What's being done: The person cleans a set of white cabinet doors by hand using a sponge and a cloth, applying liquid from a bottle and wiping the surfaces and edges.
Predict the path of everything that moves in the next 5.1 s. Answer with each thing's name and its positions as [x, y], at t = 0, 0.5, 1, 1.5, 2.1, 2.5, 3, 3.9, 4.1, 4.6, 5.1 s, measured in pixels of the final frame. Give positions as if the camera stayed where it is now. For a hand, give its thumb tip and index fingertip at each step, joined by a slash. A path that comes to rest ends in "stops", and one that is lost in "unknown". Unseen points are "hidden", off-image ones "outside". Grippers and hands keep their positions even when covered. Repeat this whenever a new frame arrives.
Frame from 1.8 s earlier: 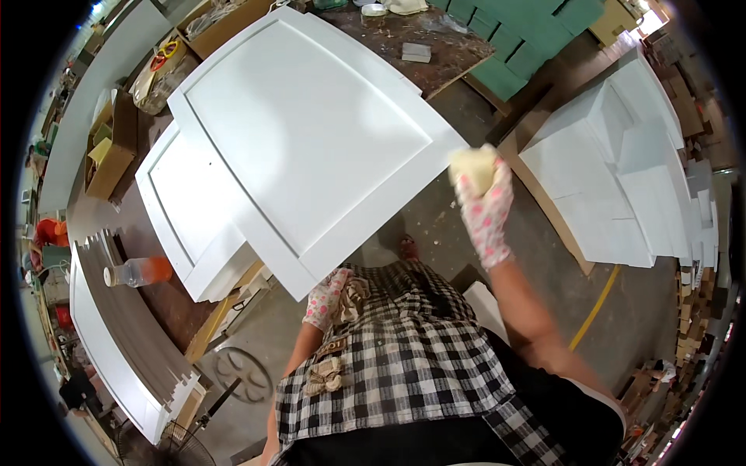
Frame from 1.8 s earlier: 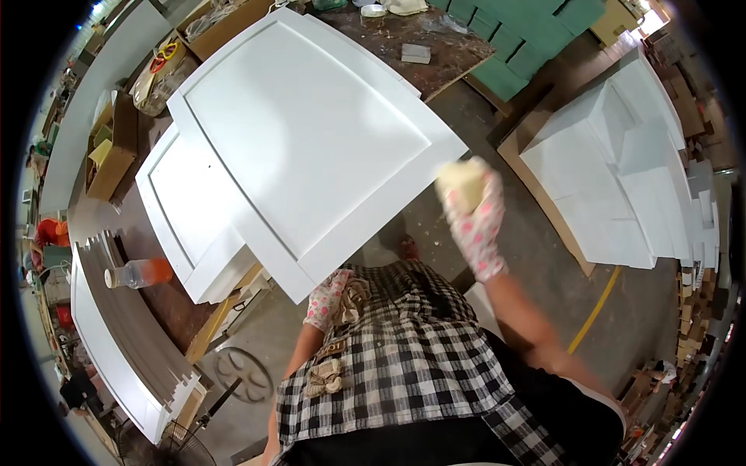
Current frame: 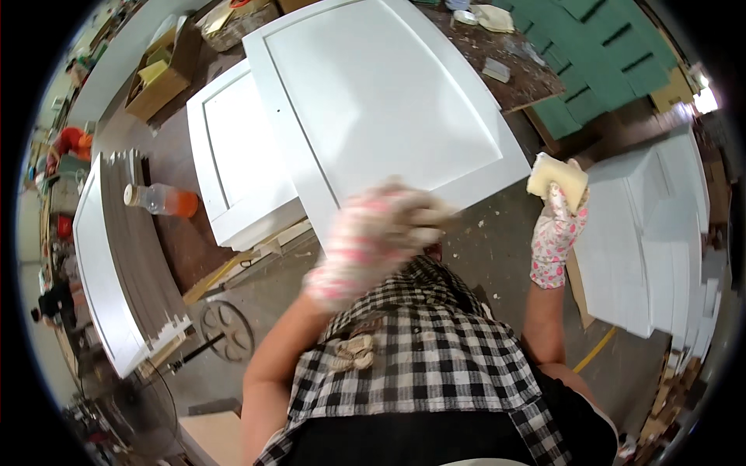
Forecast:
white cabinet door: [375, 105] [383, 130] [383, 130] [374, 128] [372, 126] [375, 126] [373, 132] [389, 131] [377, 130] [371, 122] [394, 115]
yellow sponge: [556, 181] [546, 145] [505, 176] [384, 233] [429, 206] [390, 229] [516, 161] [528, 146] [517, 108] [479, 112] [522, 159]
beige wiping cloth: [417, 212] [471, 218] [289, 308] [335, 279] [335, 273] [338, 270] [333, 265] [303, 252] [457, 181] [405, 219] [401, 236]
left hand: [404, 191]/[430, 194] [471, 237]/[479, 218] [280, 309]/[265, 297] [339, 278]/[331, 258] [341, 274]/[339, 256] [340, 271]/[337, 255] [333, 268]/[330, 247] [298, 257]/[274, 235] [467, 194]/[475, 174] [412, 240]/[416, 217] [406, 250]/[402, 232]
right hand: [553, 184]/[576, 165] [548, 150]/[553, 117] [502, 182]/[509, 136] [386, 247]/[387, 194] [417, 223]/[426, 171] [386, 245]/[387, 194] [507, 168]/[527, 134] [521, 147]/[529, 117] [518, 105]/[515, 89] [480, 112]/[473, 90] [524, 174]/[505, 141]

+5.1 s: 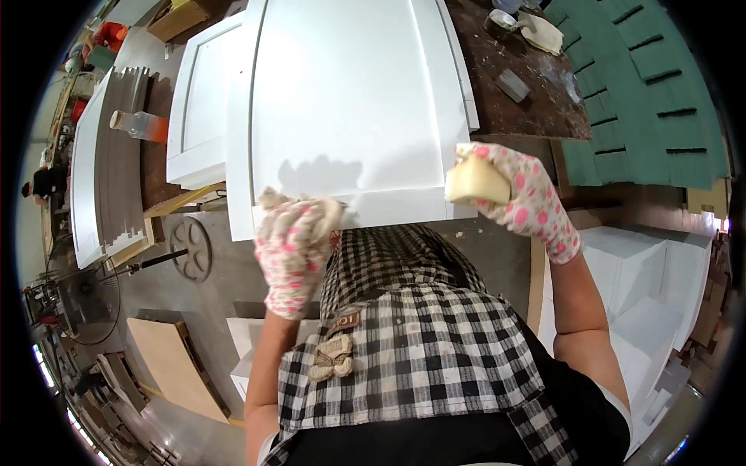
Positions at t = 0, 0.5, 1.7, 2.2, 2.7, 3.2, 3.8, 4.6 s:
white cabinet door: [346, 87] [339, 97] [344, 99] [335, 97] [322, 94] [326, 94] [327, 76] [293, 83]
yellow sponge: [476, 182] [456, 188] [430, 102] [425, 107] [427, 106] [446, 109] [457, 111] [377, 48]
beige wiping cloth: [315, 212] [334, 200] [417, 202] [431, 199] [441, 213] [244, 226] [345, 249] [176, 136]
left hand: [318, 227]/[315, 210] [345, 221]/[336, 197] [414, 230]/[429, 207] [424, 229]/[443, 200] [435, 250]/[449, 222] [258, 236]/[247, 219] [323, 226]/[334, 226] [177, 132]/[176, 122]
right hand: [472, 199]/[461, 153] [471, 194]/[434, 158] [427, 110]/[436, 76] [423, 112]/[431, 75] [423, 112]/[427, 78] [443, 110]/[450, 76] [456, 115]/[467, 82] [368, 55]/[391, 29]

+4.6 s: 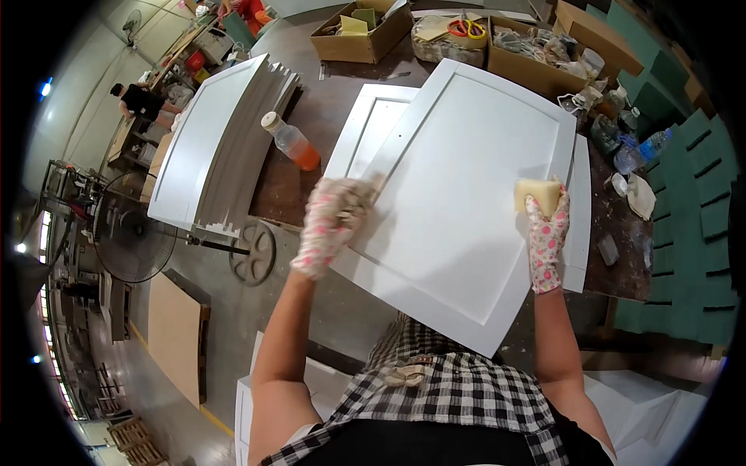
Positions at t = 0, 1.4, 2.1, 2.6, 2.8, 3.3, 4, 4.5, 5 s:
white cabinet door: [460, 192] [472, 183] [468, 177] [466, 183] [463, 184] [470, 188] [433, 181] [405, 118] [428, 117]
yellow sponge: [537, 196] [540, 215] [540, 214] [543, 209] [540, 208] [530, 204] [611, 236] [650, 224] [636, 189]
beige wiping cloth: [357, 198] [413, 141] [414, 137] [410, 160] [365, 232] [383, 313] [330, 294] [281, 286] [284, 330]
left hand: [359, 195]/[359, 184] [417, 147]/[418, 138] [411, 144]/[416, 132] [396, 183]/[420, 163] [349, 251]/[369, 228] [371, 286]/[391, 292] [353, 301]/[347, 269] [251, 240]/[253, 237] [261, 290]/[256, 283]
right hand: [530, 200]/[551, 181] [537, 216]/[560, 195] [534, 215]/[560, 195] [536, 210]/[561, 192] [533, 208]/[556, 188] [526, 211]/[553, 186] [619, 242]/[625, 226] [651, 224]/[665, 222] [633, 193]/[651, 185]

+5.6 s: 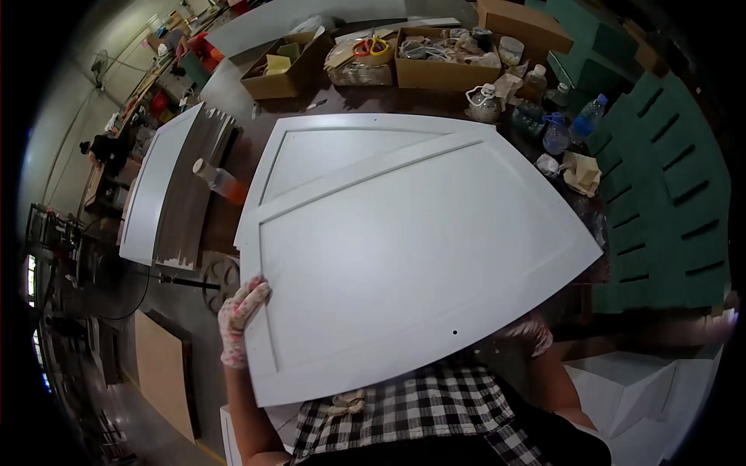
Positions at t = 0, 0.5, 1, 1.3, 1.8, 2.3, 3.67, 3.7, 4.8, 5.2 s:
white cabinet door: [402, 256] [398, 256] [354, 223] [225, 191] [154, 208] [150, 183] stops
beige wiping cloth: [250, 333] [276, 329] [242, 319] [179, 317] [155, 301] [118, 291] [393, 133] [393, 134] [385, 129] [392, 124]
grey sanding block: [543, 235] [543, 235] [543, 235] [543, 235] [543, 235] [543, 235] [505, 208] [503, 198] [503, 273] [500, 144]
left hand: [262, 301]/[264, 286] [268, 299]/[282, 297] [243, 294]/[257, 276] [171, 294]/[176, 277] [137, 283]/[141, 274] [101, 276]/[108, 273] [395, 141]/[394, 122] [398, 143]/[396, 122] [399, 138]/[394, 120] [406, 134]/[400, 116]
right hand: [498, 288]/[477, 289] [458, 336]/[443, 329] [450, 315]/[447, 298] [323, 234]/[317, 225] [171, 185]/[173, 187] [211, 223]/[214, 222] [493, 209]/[503, 184] [493, 198]/[501, 176] [491, 274]/[501, 248] [488, 147]/[492, 128]

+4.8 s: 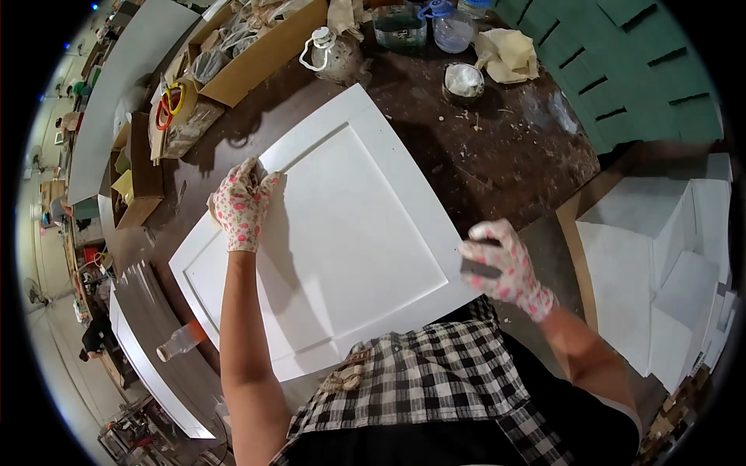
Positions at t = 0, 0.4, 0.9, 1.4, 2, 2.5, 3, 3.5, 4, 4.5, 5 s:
beige wiping cloth: [251, 181] [252, 171] [250, 162] [241, 171] [200, 296] [200, 298] [207, 296] [261, 324] [275, 314] [287, 312] [299, 310]
grey sanding block: [479, 267] [385, 105] [424, 323] [371, 333] [309, 348] [251, 360] [372, 311] [225, 311] [208, 348] [231, 358] [199, 315]
left hand: [271, 178]/[251, 162] [273, 168]/[252, 153] [271, 161]/[252, 147] [260, 173]/[244, 155] [207, 296]/[198, 291] [204, 297]/[201, 291] [211, 292]/[205, 288] [309, 339]/[290, 316] [299, 331]/[306, 319] [322, 324]/[315, 311] [307, 320]/[332, 305]
right hand: [467, 276]/[462, 249] [371, 118]/[360, 90] [450, 297]/[458, 285] [373, 335]/[371, 322] [309, 338]/[304, 332] [262, 358]/[249, 352] [375, 307]/[372, 297] [241, 299]/[220, 286] [218, 338]/[205, 337] [247, 361]/[237, 360] [209, 307]/[197, 304]

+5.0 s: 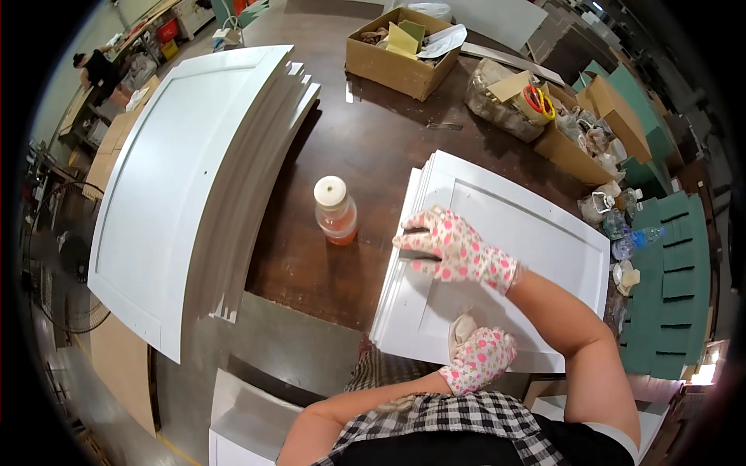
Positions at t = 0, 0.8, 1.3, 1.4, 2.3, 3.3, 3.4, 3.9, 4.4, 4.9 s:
beige wiping cloth: [464, 332] [447, 328] [451, 320] [452, 319] [417, 226] [415, 226] [408, 224] [394, 224] [395, 221] [400, 217]
grey sanding block: [417, 245] [512, 180] [596, 233] [610, 240] [476, 181] [600, 256] [605, 262] [598, 316] [603, 277] [589, 343]
left hand: [500, 348]/[510, 349] [489, 366]/[496, 347] [470, 374]/[495, 346] [467, 375]/[494, 344] [426, 237]/[406, 210] [420, 234]/[407, 208] [415, 232]/[401, 208] [405, 223]/[386, 207] [405, 220]/[388, 203] [410, 216]/[393, 201]
right hand: [421, 248]/[408, 228] [513, 185]/[513, 177] [592, 234]/[597, 225] [605, 241]/[611, 231] [479, 202]/[476, 185] [594, 267]/[596, 253] [600, 275]/[601, 262] [593, 326]/[596, 318] [601, 286]/[599, 279] [585, 355]/[585, 348]

